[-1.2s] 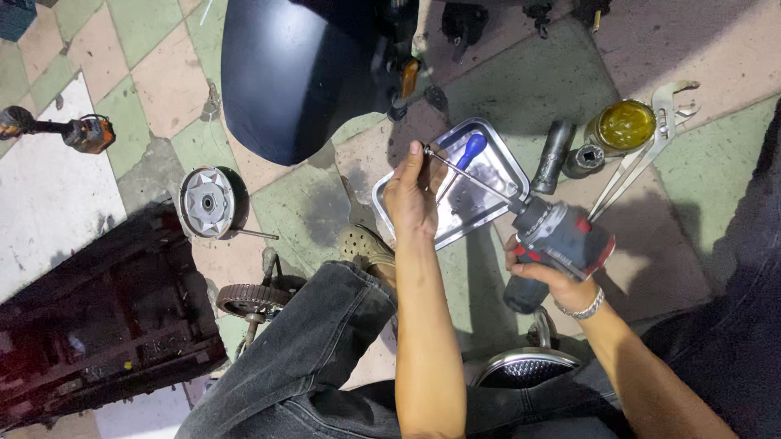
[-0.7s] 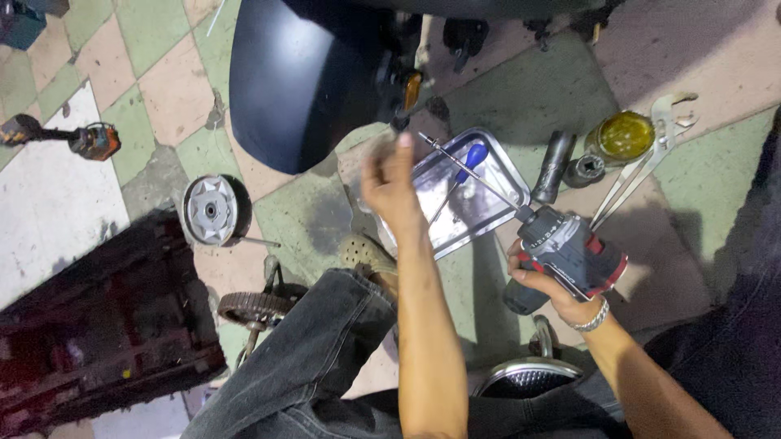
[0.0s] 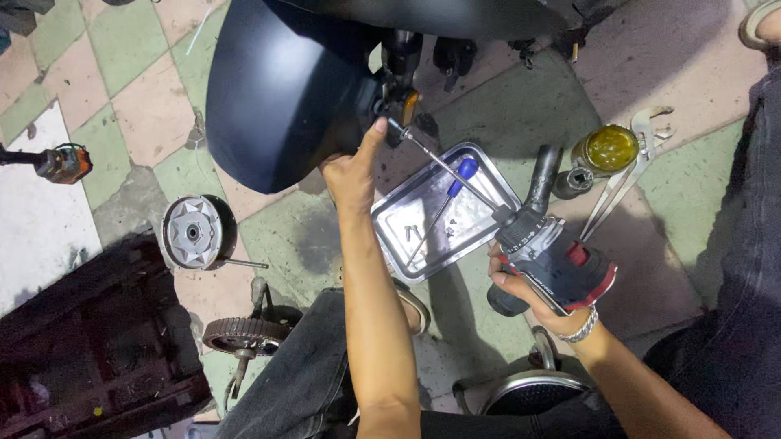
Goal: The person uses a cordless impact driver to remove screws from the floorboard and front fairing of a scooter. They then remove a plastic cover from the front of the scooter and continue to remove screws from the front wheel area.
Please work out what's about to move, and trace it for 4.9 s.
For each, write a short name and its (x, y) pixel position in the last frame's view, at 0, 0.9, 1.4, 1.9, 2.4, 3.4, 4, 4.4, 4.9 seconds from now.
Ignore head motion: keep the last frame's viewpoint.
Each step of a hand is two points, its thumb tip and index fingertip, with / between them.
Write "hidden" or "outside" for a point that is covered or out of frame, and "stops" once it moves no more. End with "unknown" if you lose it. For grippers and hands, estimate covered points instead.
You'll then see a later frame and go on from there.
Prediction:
grey and red cordless driver: (552, 259) (549, 233) (558, 223) (560, 228) (542, 233) (541, 232) (561, 235) (539, 246) (534, 249)
small metal screw: (392, 122) (389, 105) (395, 112) (397, 106) (387, 109) (388, 96) stops
left hand: (381, 124)/(360, 111) (385, 120)/(382, 140) (390, 124)/(378, 121) (393, 124)/(387, 125) (382, 125)/(381, 154) (385, 135)/(373, 127) (406, 251)/(398, 245) (409, 253)/(398, 248) (432, 234)/(428, 227)
right hand: (498, 278)/(498, 247) (494, 259)/(492, 232) (523, 229)/(529, 205) (531, 246)/(526, 222) (511, 238)/(513, 218) (517, 239)/(518, 210) (536, 262)/(542, 248) (541, 265)/(551, 262) (518, 272)/(527, 249)

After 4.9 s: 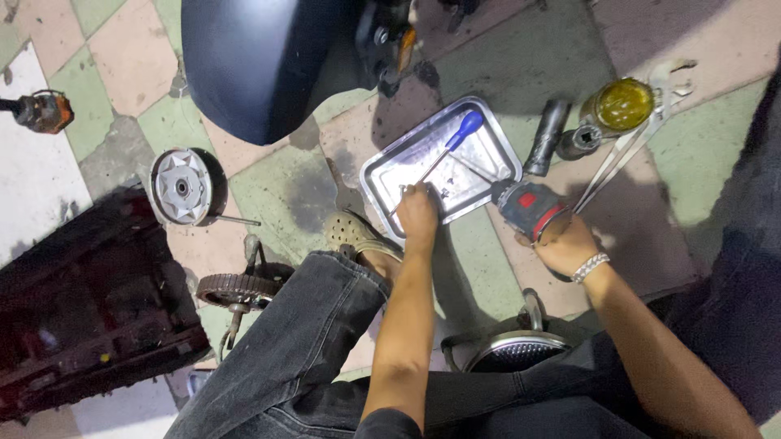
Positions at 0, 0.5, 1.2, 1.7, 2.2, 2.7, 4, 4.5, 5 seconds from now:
grey and red cordless driver: (532, 211) (562, 201) (558, 196) (531, 194) (557, 198) (529, 213) (531, 170) (528, 169) (523, 168)
small metal screw: (405, 189) (422, 126) (413, 124) (405, 125) (424, 115) (401, 99) (383, 76) stops
left hand: (428, 194)/(424, 186) (419, 132)/(419, 122) (413, 131)/(415, 118) (474, 138)/(474, 119) (415, 116)/(421, 105) (402, 109)/(405, 100) (377, 84)/(361, 74) (377, 87)/(364, 80) (377, 86)/(366, 83)
right hand: (514, 234)/(525, 211) (521, 231)/(521, 210) (519, 235)/(517, 214) (502, 234)/(487, 221) (510, 232)/(509, 216) (530, 198)/(527, 170) (540, 136)/(534, 119) (532, 138)/(530, 122) (529, 135)/(525, 118)

